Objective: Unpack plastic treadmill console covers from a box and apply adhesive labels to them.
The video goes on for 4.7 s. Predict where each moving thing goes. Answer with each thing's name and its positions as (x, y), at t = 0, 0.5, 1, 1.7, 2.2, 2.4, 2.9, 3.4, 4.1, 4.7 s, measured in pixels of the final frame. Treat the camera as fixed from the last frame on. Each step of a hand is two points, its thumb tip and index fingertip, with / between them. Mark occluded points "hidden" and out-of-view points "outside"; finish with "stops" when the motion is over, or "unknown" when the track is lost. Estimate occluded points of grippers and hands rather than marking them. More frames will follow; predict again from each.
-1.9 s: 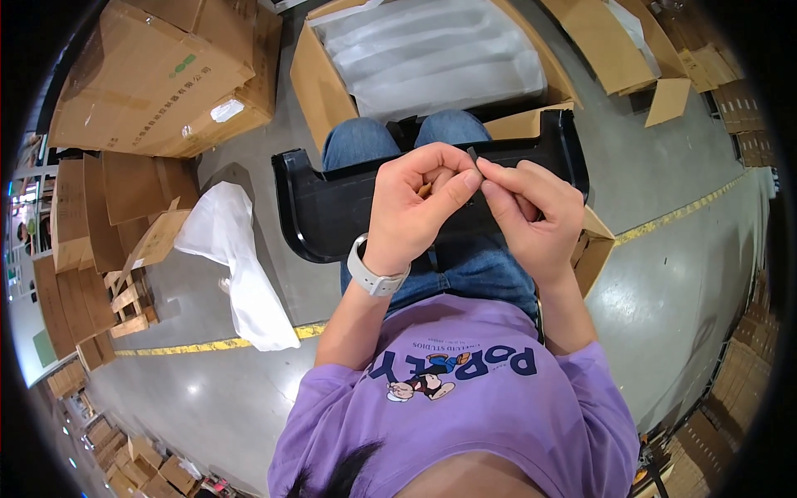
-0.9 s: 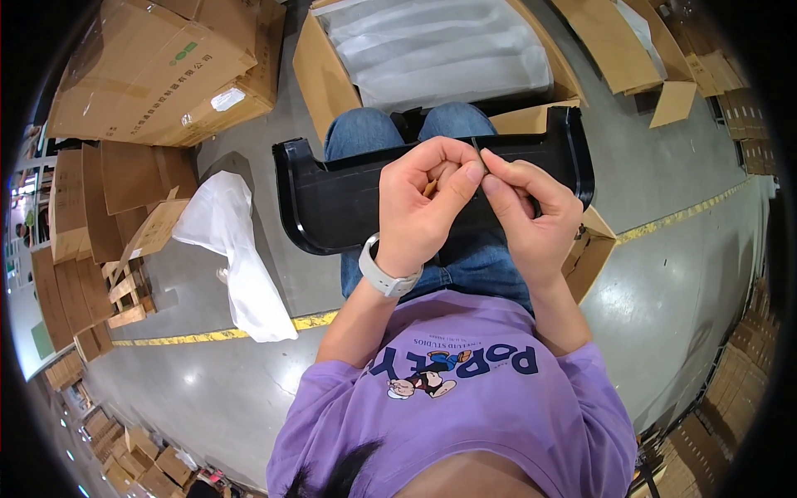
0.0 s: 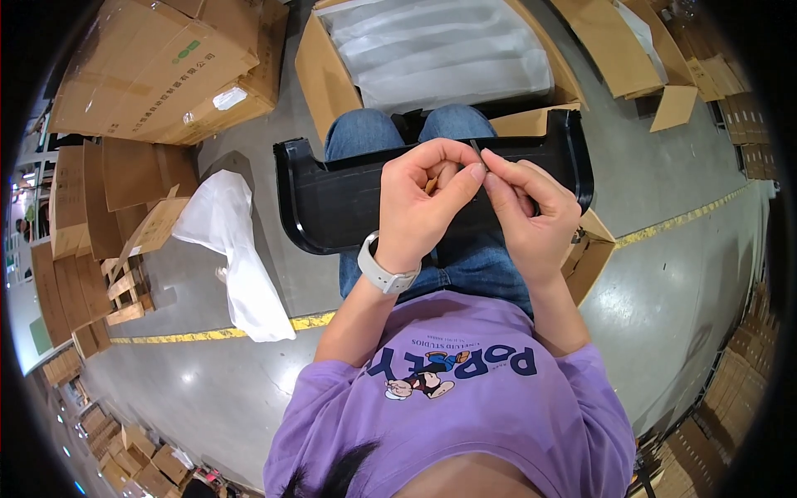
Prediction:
small dark adhesive label: (476, 149) (473, 150) (479, 152) (495, 170) (488, 164) hidden hidden hidden (505, 162) (502, 184)
left hand: (480, 169)/(477, 168) (473, 167)/(471, 172) (482, 172)/(481, 171) (489, 180)/(485, 186) (482, 171)/(473, 177) (492, 166)/(479, 173) (465, 159)/(462, 171) (465, 179)/(447, 189) (491, 167)/(498, 174) (498, 190)/(493, 194)
right hand: (491, 175)/(488, 153) (482, 182)/(480, 158) (490, 178)/(489, 152) (502, 183)/(499, 163) (495, 170)/(495, 164) (498, 165)/(500, 161) (536, 150)/(533, 151) (530, 161)/(529, 156) (515, 173)/(516, 168) (509, 186)/(509, 181)

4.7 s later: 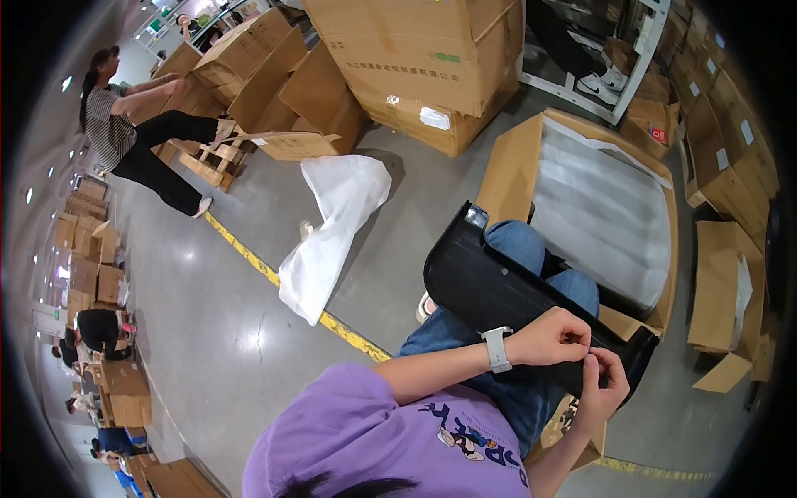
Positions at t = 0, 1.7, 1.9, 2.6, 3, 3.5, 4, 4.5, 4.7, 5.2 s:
black plastic console cover: (523, 303) (523, 303) (523, 303) (531, 324) (575, 246) outside outside outside stops
small dark adhesive label: (589, 351) (558, 342) (557, 341) (557, 343) hidden hidden hidden hidden hidden hidden
white foam sheet: (601, 212) (601, 212) (601, 212) (601, 212) (601, 212) (601, 212) (601, 212) (601, 212) (614, 223) (602, 220)
left hand: (585, 353)/(579, 353) (517, 324)/(500, 324) (517, 324)/(501, 324) (496, 357)/(497, 346) (526, 269)/(513, 243) outside outside (572, 260)/(567, 247) (570, 245)/(571, 238) (568, 291)/(562, 289)
right hand: (592, 355)/(594, 352) (564, 341)/(567, 344) (561, 338)/(570, 343) (601, 359)/(605, 365) (702, 415)/(687, 419) (573, 375)/(565, 385) (591, 378)/(574, 384) (552, 407)/(550, 403) (546, 410)/(540, 409) (563, 413)/(554, 410)

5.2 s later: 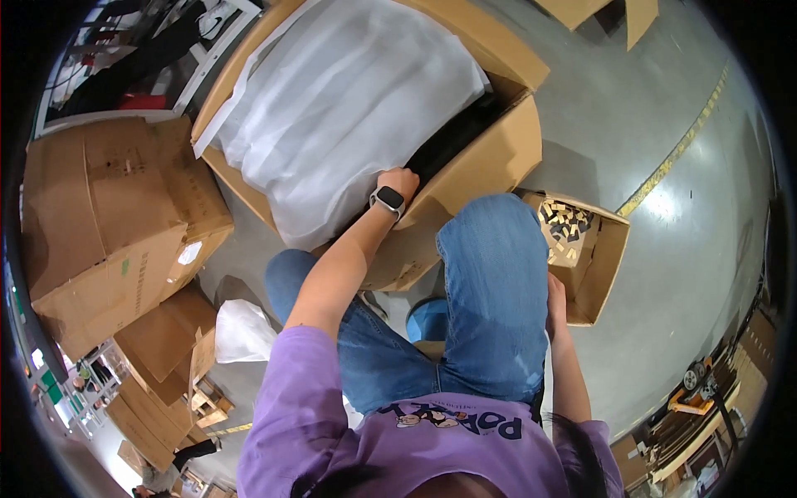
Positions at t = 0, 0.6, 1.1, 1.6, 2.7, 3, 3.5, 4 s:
black plastic console cover: (430, 156) (407, 158) (347, 344) (401, 372) stops
small dark adhesive label: hidden hidden (607, 439) (409, 444) (397, 438) (398, 426) (417, 395) (393, 408)
left hand: (412, 180)/(407, 183) (367, 155)/(365, 151) (293, 330)/(270, 327) (407, 446)/(404, 436) (392, 441)/(390, 435) (398, 426)/(393, 429) (347, 423)/(345, 424) (387, 407)/(383, 404)
right hand: (544, 271)/(533, 278) (551, 275)/(548, 267) (607, 442)/(604, 432) (424, 449)/(418, 458) (402, 436)/(396, 440) (406, 433)/(402, 426) (432, 403)/(433, 395) (404, 421)/(405, 423)

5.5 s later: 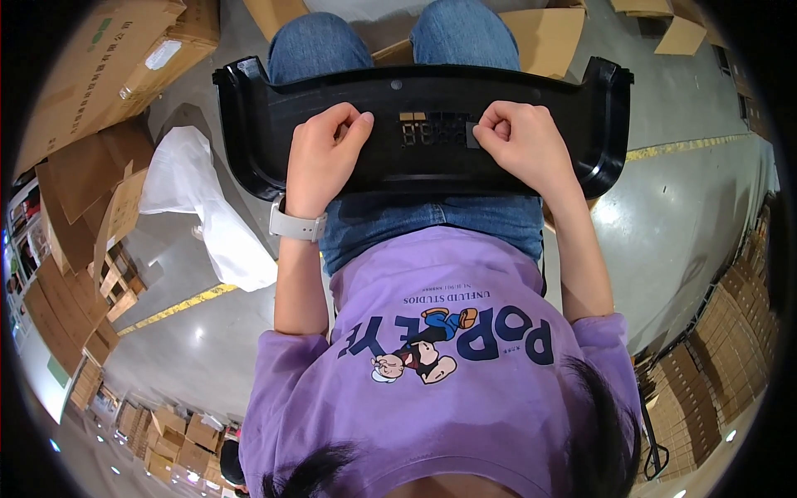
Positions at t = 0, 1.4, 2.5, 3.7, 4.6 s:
left hand: (367, 116)/(356, 129) (371, 120)/(360, 132) (406, 203)/(393, 186) unknown
right hand: (485, 128)/(492, 132) (486, 128)/(491, 131) (519, 197)/(515, 183) (512, 86)/(518, 74) (514, 83)/(520, 71)

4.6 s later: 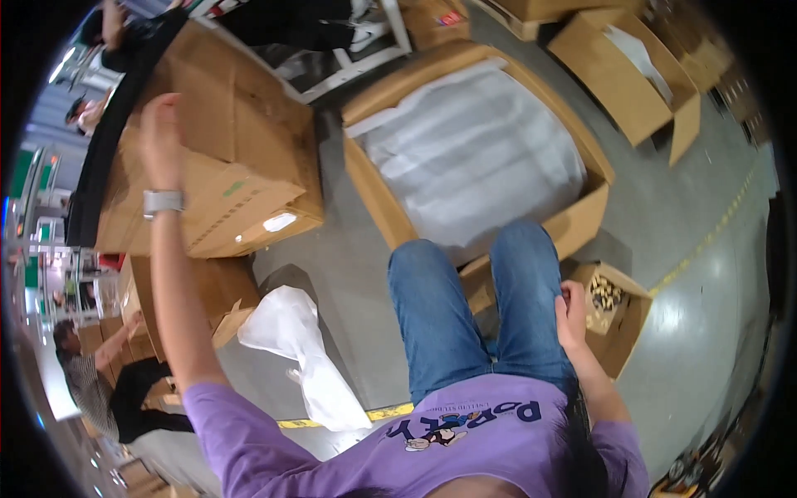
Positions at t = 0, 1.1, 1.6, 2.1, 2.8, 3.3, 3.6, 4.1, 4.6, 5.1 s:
white foam sheet: (473, 156) (452, 182) (367, 272) (344, 269) stops
white foam sheet: hidden hidden hidden (505, 204) (544, 188) (531, 220) (529, 224) (524, 216) (524, 209) (572, 191)
left hand: (172, 105)/(186, 101) (470, 213)/(463, 197) (335, 297)/(327, 294) (436, 220)/(423, 206) (487, 225)/(483, 227) (488, 229)/(482, 231) (470, 234)/(467, 236) (477, 231)/(473, 231) (476, 223)/(473, 228) (483, 231)/(480, 231)
right hand: (562, 300)/(566, 288) (453, 245)/(440, 217) (501, 203)/(498, 192) (523, 208)/(518, 198) (535, 193)/(532, 190) (542, 201)/(538, 201) (530, 204)/(530, 200) (531, 214)/(530, 204) (532, 200)/(529, 201) (540, 187)/(538, 187)

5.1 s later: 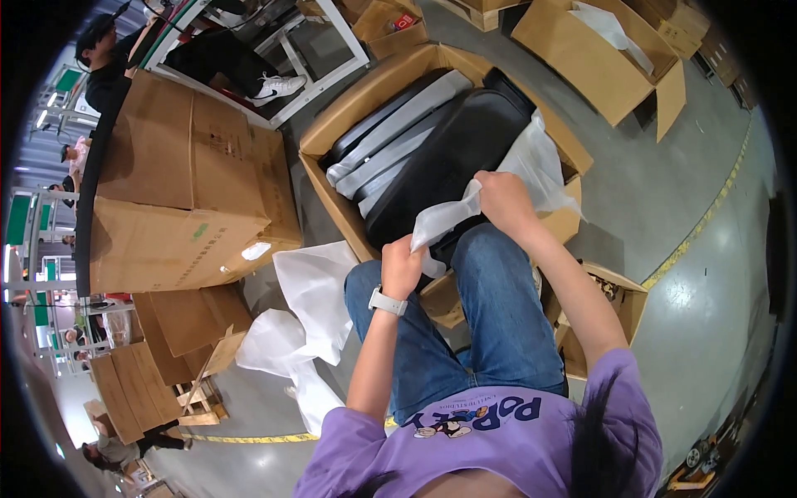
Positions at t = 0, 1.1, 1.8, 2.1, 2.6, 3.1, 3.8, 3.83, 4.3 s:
black plastic console cover: (448, 156) (448, 156) (448, 156) (448, 156) (428, 150) (436, 168) (431, 239) (435, 244) (448, 312)
white foam sheet: (479, 199) (302, 497) (337, 378) (327, 325) (301, 322) (301, 322) (301, 322) (301, 322) hidden
left hand: (424, 245)/(423, 245) (416, 385)/(413, 362) (339, 343)/(340, 353) (346, 331)/(340, 334) (361, 318)/(368, 324) (381, 303)/(331, 272) (306, 346)/(295, 333) (309, 349)/(302, 336) (319, 352)/(310, 366)
right hand: (485, 188)/(484, 187) (444, 375)/(405, 324) (409, 367)/(397, 342) (451, 347)/(445, 332) (434, 158)/(440, 161) (446, 140)/(453, 138) (369, 296)/(379, 281) (378, 302)/(385, 288) (644, 295)/(639, 291)

